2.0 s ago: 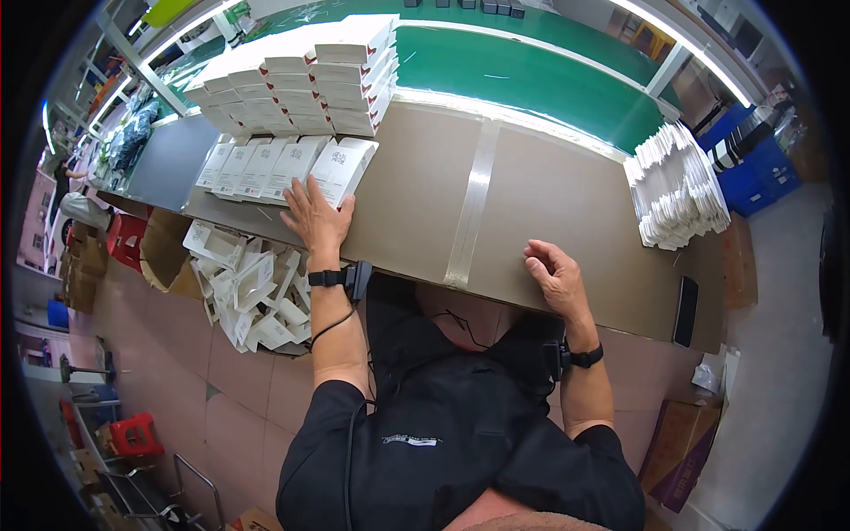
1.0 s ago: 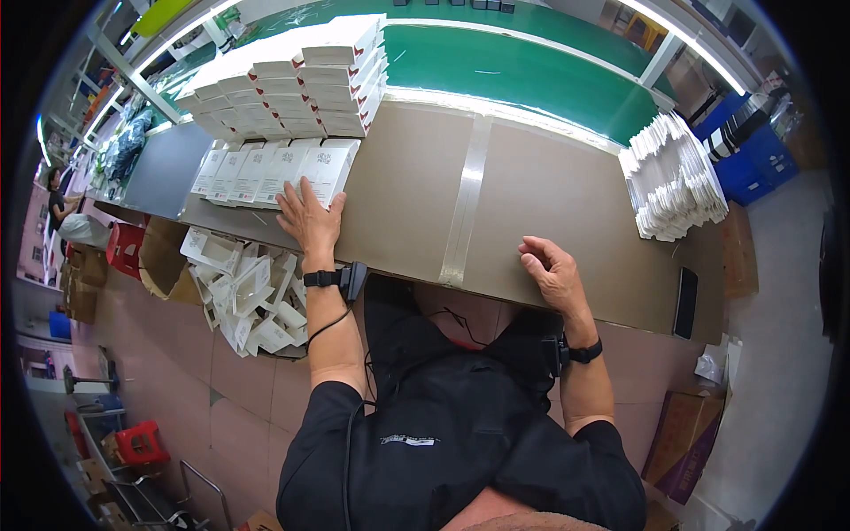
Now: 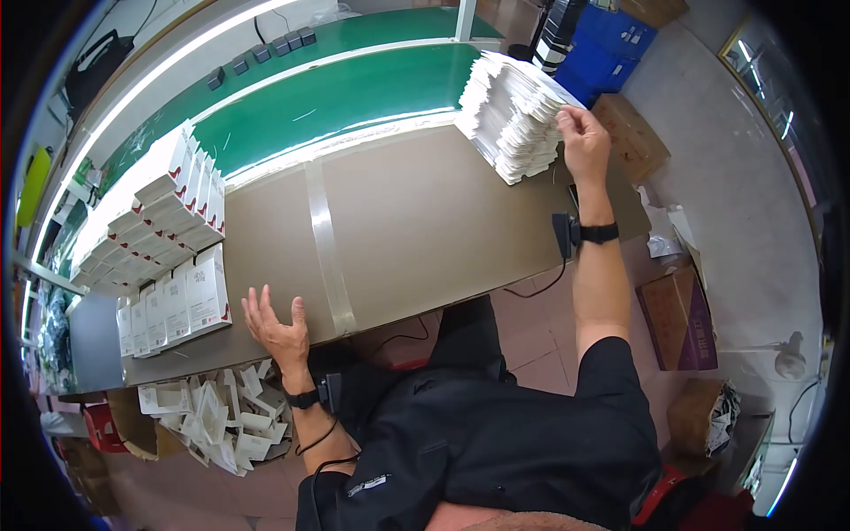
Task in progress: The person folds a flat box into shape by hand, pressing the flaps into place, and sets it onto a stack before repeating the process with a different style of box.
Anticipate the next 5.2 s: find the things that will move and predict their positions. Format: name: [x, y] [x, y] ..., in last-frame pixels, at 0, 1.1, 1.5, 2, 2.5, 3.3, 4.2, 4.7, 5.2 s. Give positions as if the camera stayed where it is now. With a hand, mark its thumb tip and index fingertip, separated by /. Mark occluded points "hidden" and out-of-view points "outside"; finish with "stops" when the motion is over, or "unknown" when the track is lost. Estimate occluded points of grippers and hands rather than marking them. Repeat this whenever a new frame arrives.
white printed carton: [538, 82] [529, 74] [529, 73] [529, 74] [533, 76] [537, 83] [408, 147] [322, 250] [346, 254]
right hand: [555, 115]/[556, 110] [553, 98]/[561, 96] [550, 98]/[560, 96] [557, 96]/[568, 91] [560, 100]/[564, 98] [563, 111]/[562, 100] [478, 183]/[474, 168] [391, 300]/[376, 295] [380, 273]/[388, 228]

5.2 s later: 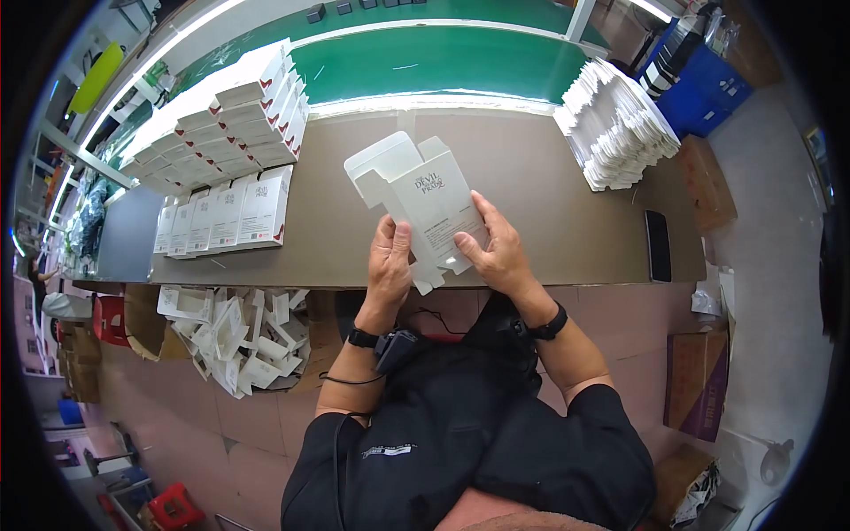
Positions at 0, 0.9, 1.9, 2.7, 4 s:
white printed carton: [429, 206] [426, 223] stops
left hand: [402, 224]/[414, 209] [410, 241]/[408, 206] [415, 230]/[414, 214] [409, 225]/[420, 214] [396, 222]/[413, 215]
right hand: [458, 233]/[477, 193] [440, 274]/[441, 216] [447, 248]/[441, 238] [450, 237]/[450, 222] [458, 230]/[455, 210]

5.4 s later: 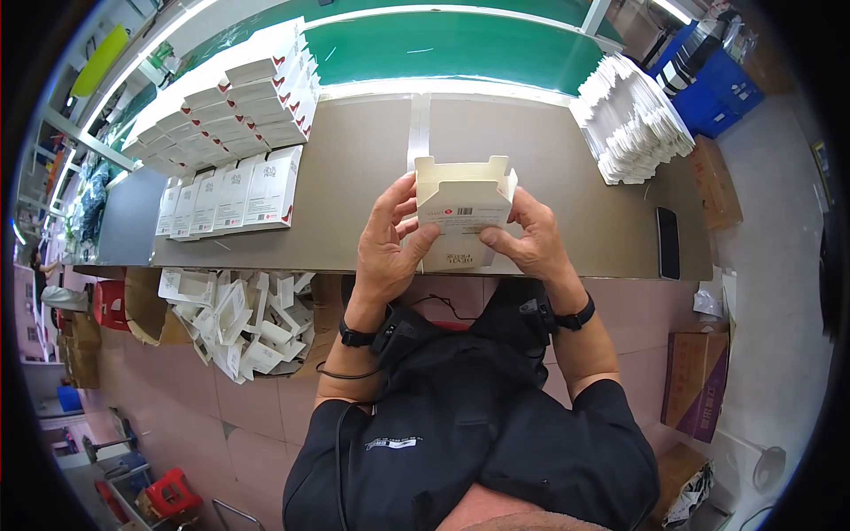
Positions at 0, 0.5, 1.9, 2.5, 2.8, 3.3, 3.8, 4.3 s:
white printed carton: [462, 216] [460, 225] [463, 238] [462, 239] [460, 240] [465, 243] stops
left hand: [439, 231]/[410, 175] [442, 244]/[412, 184] [443, 252]/[408, 206] [441, 252]/[421, 199] [438, 249]/[435, 209] [445, 251]/[459, 228] [449, 239]/[445, 204] [449, 237]/[447, 208]
right hand: [479, 234]/[485, 190] [481, 227]/[493, 174] [490, 236]/[506, 191] [488, 237]/[502, 184] [489, 238]/[503, 183] [488, 240]/[482, 204] [496, 225]/[491, 206] [496, 221]/[489, 209]

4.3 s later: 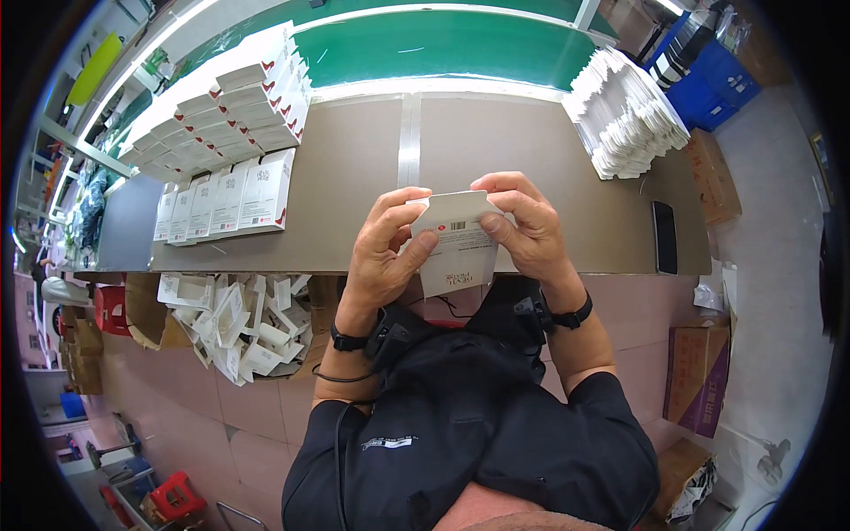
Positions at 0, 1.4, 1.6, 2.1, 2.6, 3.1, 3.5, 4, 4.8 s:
left hand: [435, 237]/[433, 207] [439, 234]/[436, 203] [442, 235]/[437, 209] [445, 239]/[439, 219] [445, 242]/[438, 225] [445, 248]/[438, 225] [445, 249]/[436, 214] [442, 243]/[428, 195] [414, 216]/[402, 181]
right hand: [482, 219]/[475, 208] [473, 224]/[473, 194] [474, 226]/[473, 203] [472, 228]/[474, 212] [473, 232]/[477, 216] [476, 236]/[481, 217] [476, 237]/[477, 209] [480, 230]/[481, 187] [467, 238]/[469, 188]

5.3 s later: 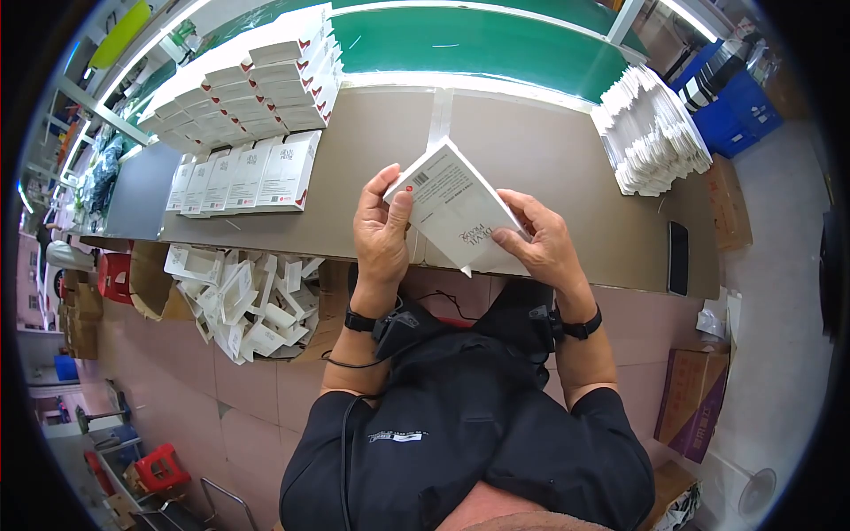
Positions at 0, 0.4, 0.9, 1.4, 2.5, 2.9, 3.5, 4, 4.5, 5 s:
white printed carton: [454, 208] [466, 216] [455, 247] [339, 164] [224, 179] [191, 181] [176, 185] [176, 188] [172, 185] [179, 176]
left hand: [403, 194]/[398, 168] [427, 231]/[396, 170] [412, 270]/[434, 206] [338, 217]/[301, 173] [236, 203]/[205, 201] [203, 200]/[177, 202] [181, 199]/[163, 200] [178, 200]/[165, 205] [177, 200]/[162, 204] [310, 196]/[294, 177]
right hand: [495, 229]/[499, 192] [506, 213]/[505, 195] [495, 222]/[494, 207] [500, 210]/[502, 185] [481, 211]/[482, 197] [472, 210]/[474, 198] [442, 200]/[444, 188] [439, 198]/[444, 186] [455, 192]/[457, 180] [577, 167]/[581, 157]

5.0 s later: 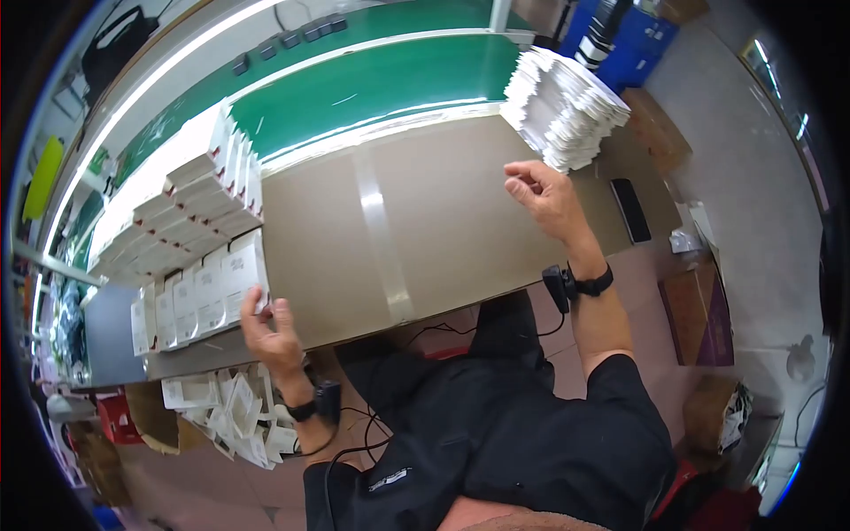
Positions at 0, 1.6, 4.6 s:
right hand: [509, 181]/[509, 169] [614, 104]/[624, 100] [600, 92]/[608, 85]

